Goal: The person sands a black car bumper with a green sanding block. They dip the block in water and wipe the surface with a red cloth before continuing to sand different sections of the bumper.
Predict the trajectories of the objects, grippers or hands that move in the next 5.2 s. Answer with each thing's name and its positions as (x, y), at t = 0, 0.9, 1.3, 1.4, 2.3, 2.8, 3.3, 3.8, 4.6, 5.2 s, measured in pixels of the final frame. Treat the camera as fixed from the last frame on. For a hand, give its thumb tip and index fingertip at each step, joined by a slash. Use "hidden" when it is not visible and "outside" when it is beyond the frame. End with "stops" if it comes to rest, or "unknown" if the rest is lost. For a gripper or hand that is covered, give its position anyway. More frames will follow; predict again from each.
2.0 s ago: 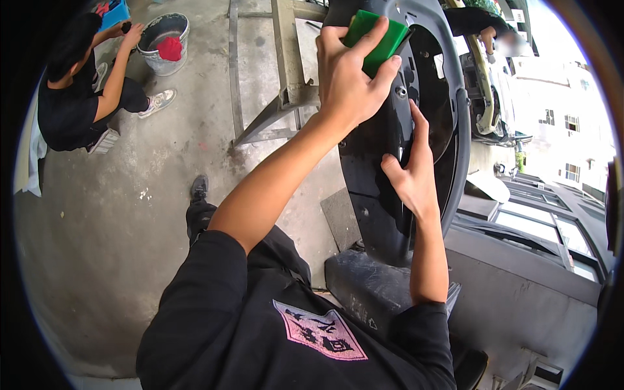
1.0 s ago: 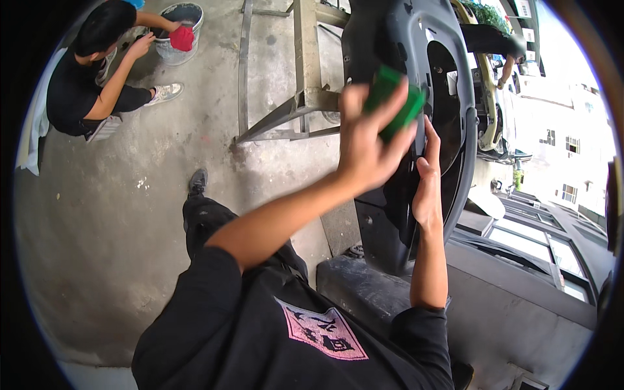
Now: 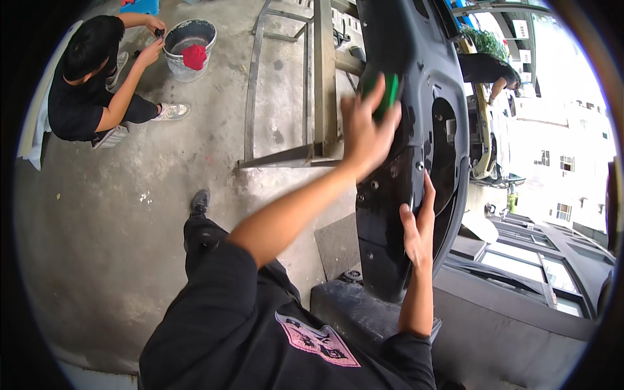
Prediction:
green sanding block: (380, 95) (397, 81) (385, 47) (395, 76) (387, 102) (389, 49) (308, 46) (211, 97) (335, 47) (378, 66)
left hand: (396, 113)/(380, 80) (404, 88)/(390, 57) (406, 65)/(391, 40) (411, 98)/(402, 64) (403, 104)/(388, 70) (406, 77)/(391, 49) (324, 59)/(317, 25) (221, 101)/(227, 71) (319, 65)/(352, 60) (364, 72)/(376, 82)
right hand: (402, 207)/(425, 169) (402, 206)/(428, 170) (401, 204)/(425, 168) (402, 207)/(426, 172) (402, 208)/(425, 174) (399, 208)/(423, 177) (399, 195)/(427, 172) (389, 92)/(428, 101) (388, 124)/(433, 130) (386, 164)/(430, 176)

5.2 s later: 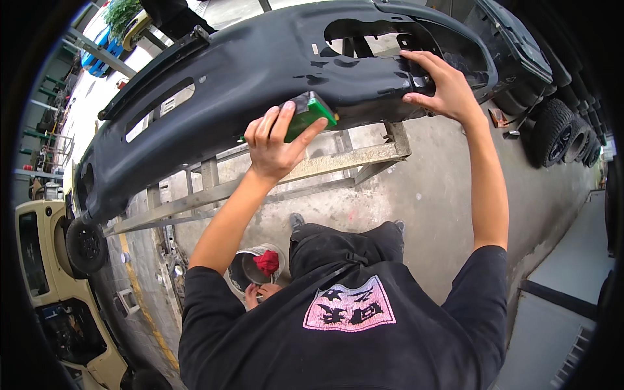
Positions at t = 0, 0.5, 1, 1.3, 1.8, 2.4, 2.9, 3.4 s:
green sanding block: (297, 117) (360, 107) (314, 121) (307, 120) (362, 104) (369, 107) (341, 118) (334, 116)
left hand: (306, 127)/(328, 120) (364, 118)/(384, 113) (332, 125)/(350, 120) (323, 123)/(340, 118) (359, 115)/(381, 111) (362, 114)/(383, 112) (346, 121)/(365, 118) (332, 121)/(355, 118)
right hand: (405, 99)/(406, 51) (413, 65)/(408, 53) (414, 59)/(407, 53) (415, 58)/(409, 53) (423, 60)/(431, 70) (424, 59)/(435, 73) (420, 58)/(432, 71) (424, 58)/(429, 71)

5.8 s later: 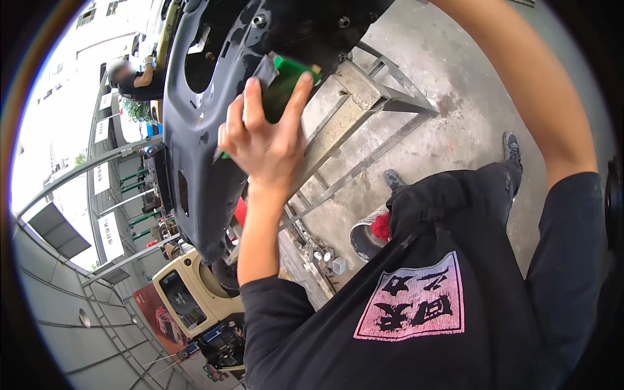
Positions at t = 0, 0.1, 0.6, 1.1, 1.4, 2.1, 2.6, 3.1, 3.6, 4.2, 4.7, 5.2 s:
green sanding block: (277, 95) (250, 140) (267, 111) (268, 113) (259, 128) (271, 92) (251, 135) (255, 122) (248, 146) (228, 179) (231, 156) (243, 158)
left hand: (277, 115)/(294, 93) (265, 132)/(282, 114) (271, 127)/(290, 108) (270, 126)/(293, 107) (267, 134)/(287, 117) (272, 117)/(289, 94) (269, 127)/(281, 108) (271, 129)/(276, 106) (270, 131)/(269, 121) (249, 164)/(211, 172) (231, 134)/(212, 167) (237, 127)/(233, 168)
right hand: outside outside outside outside outside outside outside outside outside outside outside (336, 5)/outside

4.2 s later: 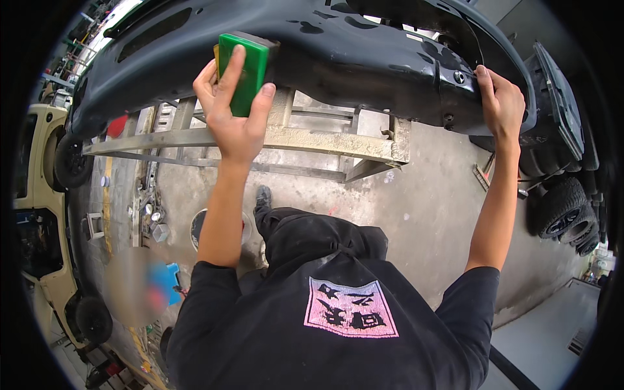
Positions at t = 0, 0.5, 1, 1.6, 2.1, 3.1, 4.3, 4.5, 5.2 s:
green sanding block: (243, 74) (279, 64) (282, 78) (239, 53) (357, 67) (300, 67) (353, 55) (384, 84) (385, 76)
left hand: (271, 86)/(247, 50) (312, 56)/(248, 47) (323, 60)/(258, 72) (299, 29)/(238, 44) (368, 49)/(311, 49) (345, 47)/(287, 57) (375, 43)/(321, 45) (395, 60)/(349, 62) (404, 61)/(358, 56)
right hand: (478, 65)/(480, 78) (460, 74)/(466, 76) (453, 109)/(444, 53) (450, 100)/(450, 55) (450, 98)/(449, 52) (450, 91)/(449, 53) (455, 85)/(452, 51) (453, 100)/(450, 54) (455, 102)/(429, 63)

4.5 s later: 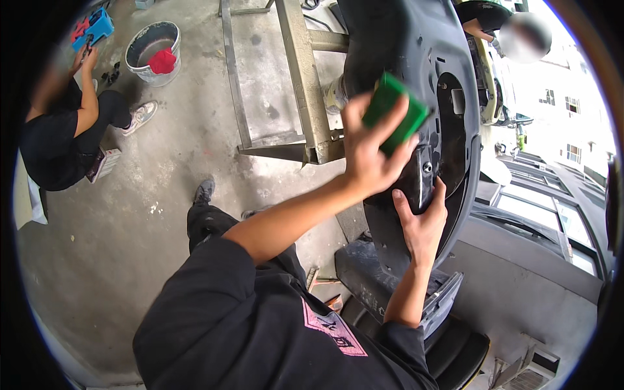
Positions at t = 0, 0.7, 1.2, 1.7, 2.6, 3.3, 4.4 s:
green sanding block: (395, 115) (401, 114) (415, 103) (401, 94) (409, 119) (383, 84) (387, 119)
left hand: (416, 121)/(408, 79) (418, 129)/(414, 86) (423, 125)/(427, 85) (414, 109)/(413, 70) (420, 125)/(420, 85) (406, 103)/(386, 60) (411, 111)/(388, 69)
right hand: (397, 191)/(432, 177) (397, 193)/(414, 163) (403, 192)/(418, 161) (407, 195)/(419, 159) (413, 196)/(424, 157) (401, 196)/(418, 160) (401, 197)/(417, 163)

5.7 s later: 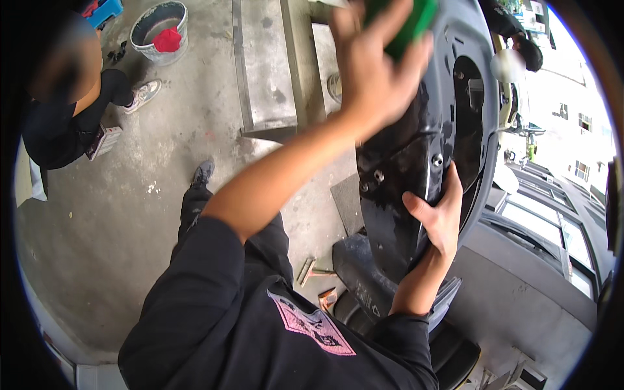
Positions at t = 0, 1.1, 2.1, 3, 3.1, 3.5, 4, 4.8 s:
green sanding block: (400, 19) (184, 111) (216, 146) (220, 152) (221, 153) (221, 157) (221, 161) (215, 160)
left hand: (423, 64)/(417, 27) (185, 102)/(172, 86) (219, 142)/(211, 125) (225, 148)/(217, 132) (225, 149)/(218, 134) (225, 153)/(218, 139) (225, 157)/(216, 142) (220, 156)/(211, 138)
right hand: (406, 195)/(432, 154) (412, 99)/(459, 73) (420, 57)/(488, 58) (397, 68)/(478, 52) (396, 77)/(476, 51) (407, 131)/(465, 59) (422, 135)/(463, 73) (413, 158)/(463, 86)

